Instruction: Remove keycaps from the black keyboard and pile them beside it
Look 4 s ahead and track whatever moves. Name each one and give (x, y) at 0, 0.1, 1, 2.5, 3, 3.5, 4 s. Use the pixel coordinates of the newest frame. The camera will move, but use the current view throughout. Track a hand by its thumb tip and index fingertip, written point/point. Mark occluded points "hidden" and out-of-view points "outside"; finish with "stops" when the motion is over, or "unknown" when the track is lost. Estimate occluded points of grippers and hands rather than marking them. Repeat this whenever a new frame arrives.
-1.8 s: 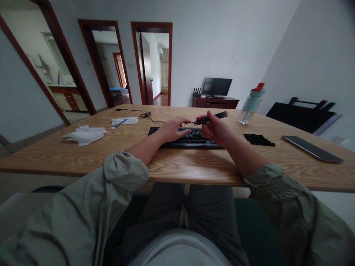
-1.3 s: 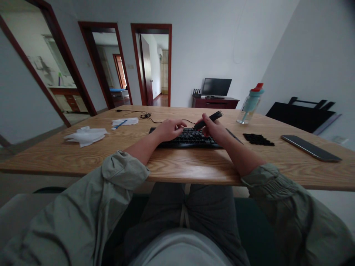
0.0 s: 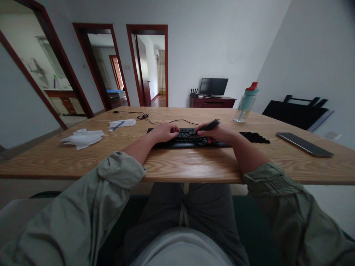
black handheld prying tool: (207, 126) (207, 126) (208, 124) (199, 118) (192, 115) (189, 117) (188, 117)
left hand: (178, 134)/(180, 134) (180, 134)/(182, 133) (189, 137)/(191, 135) (192, 133)/(193, 132) (195, 130)/(195, 129) (191, 130)/(188, 132) (188, 128)/(188, 130)
right hand: (198, 135)/(195, 132) (198, 135)/(196, 131) (197, 131)/(196, 130) (190, 128)/(191, 127) (192, 124)/(188, 122) (191, 134)/(189, 134) (192, 137)/(188, 134)

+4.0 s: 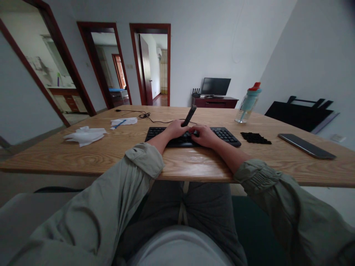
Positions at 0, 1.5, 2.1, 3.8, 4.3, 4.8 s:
black handheld prying tool: (189, 116) (192, 117) (189, 114) (139, 103) stops
black keycap: (194, 133) (195, 134) (194, 134) (273, 146) stops
left hand: (189, 128)/(189, 129) (189, 126)/(189, 121) (186, 122)/(188, 117) (144, 112)/(140, 110) stops
right hand: (193, 137)/(189, 134) (192, 137)/(187, 135) (191, 136)/(187, 133) (276, 147)/(274, 148) (281, 147)/(276, 147) unknown

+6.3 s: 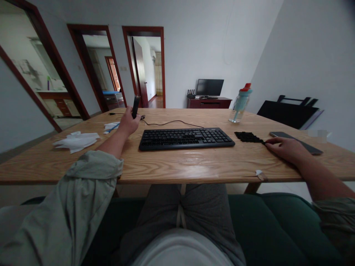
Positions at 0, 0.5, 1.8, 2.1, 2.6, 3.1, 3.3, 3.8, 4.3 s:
black handheld prying tool: (135, 107) (176, 114) (196, 123) stops
left hand: (139, 116)/(137, 114) (171, 126)/(171, 119) (181, 136)/(180, 131) (179, 136)/(181, 133) (177, 134)/(180, 129) (179, 134)/(182, 131) (179, 135)/(182, 130) (177, 133)/(180, 128) (177, 137)/(178, 136)
right hand: (266, 146)/(266, 145) (215, 132)/(215, 124) (189, 119)/(194, 128) (188, 119)/(189, 124) (187, 123)/(192, 129) (191, 121)/(194, 125) (192, 121)/(193, 124) (190, 123)/(192, 130) (187, 123)/(190, 128)

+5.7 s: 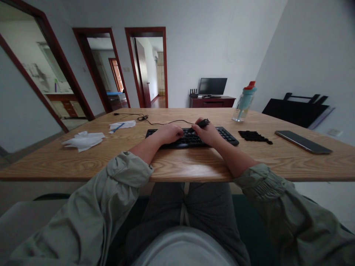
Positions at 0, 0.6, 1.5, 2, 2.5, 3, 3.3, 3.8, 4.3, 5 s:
black handheld prying tool: (201, 124) (201, 126) (202, 125) (200, 123) (199, 123) (199, 123) (200, 124) (201, 130) (201, 131) (200, 127)
right hand: (193, 125)/(195, 127) (193, 127)/(195, 128) (193, 128)/(195, 128) (192, 125)/(194, 126) (192, 123)/(195, 125) (192, 123)/(194, 125) (192, 125)/(194, 127) (192, 133)/(193, 132) (192, 133)/(193, 133) (192, 125)/(195, 127)

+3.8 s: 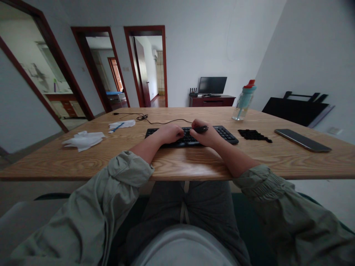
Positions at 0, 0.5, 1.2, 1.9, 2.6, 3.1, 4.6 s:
black handheld prying tool: (200, 129) (200, 130) (199, 126) (201, 130) (202, 124) (190, 119) (153, 104)
left hand: (180, 136)/(182, 140) (182, 136)/(181, 140) (182, 134)/(183, 135) (182, 138)/(184, 141) (190, 136)/(195, 130) (188, 129)/(185, 129) (157, 112)/(156, 113)
right hand: (191, 132)/(193, 131) (191, 132)/(193, 132) (191, 124)/(194, 126) (192, 134)/(193, 134) (194, 130)/(195, 128) (191, 135)/(187, 133) (264, 129)/(259, 129)

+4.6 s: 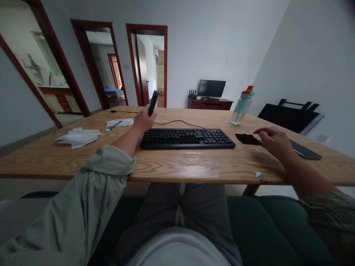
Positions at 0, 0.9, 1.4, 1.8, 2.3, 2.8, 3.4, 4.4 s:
black handheld prying tool: (153, 103) (155, 105) (155, 105) (155, 106) (161, 106) (185, 119) (194, 120) (191, 122)
left hand: (156, 112)/(155, 112) (157, 114)/(157, 114) (158, 114)/(157, 112) (158, 114)/(157, 113) (163, 115)/(162, 116) (180, 131)/(184, 121) (178, 135)/(179, 132) (173, 134)/(175, 134)
right hand: (260, 134)/(256, 134) (259, 151)/(259, 149) (266, 151)/(269, 149) (267, 150)/(264, 149) (264, 143)/(263, 140) (177, 116)/(178, 120) (186, 116)/(190, 127) (181, 122)/(186, 132)

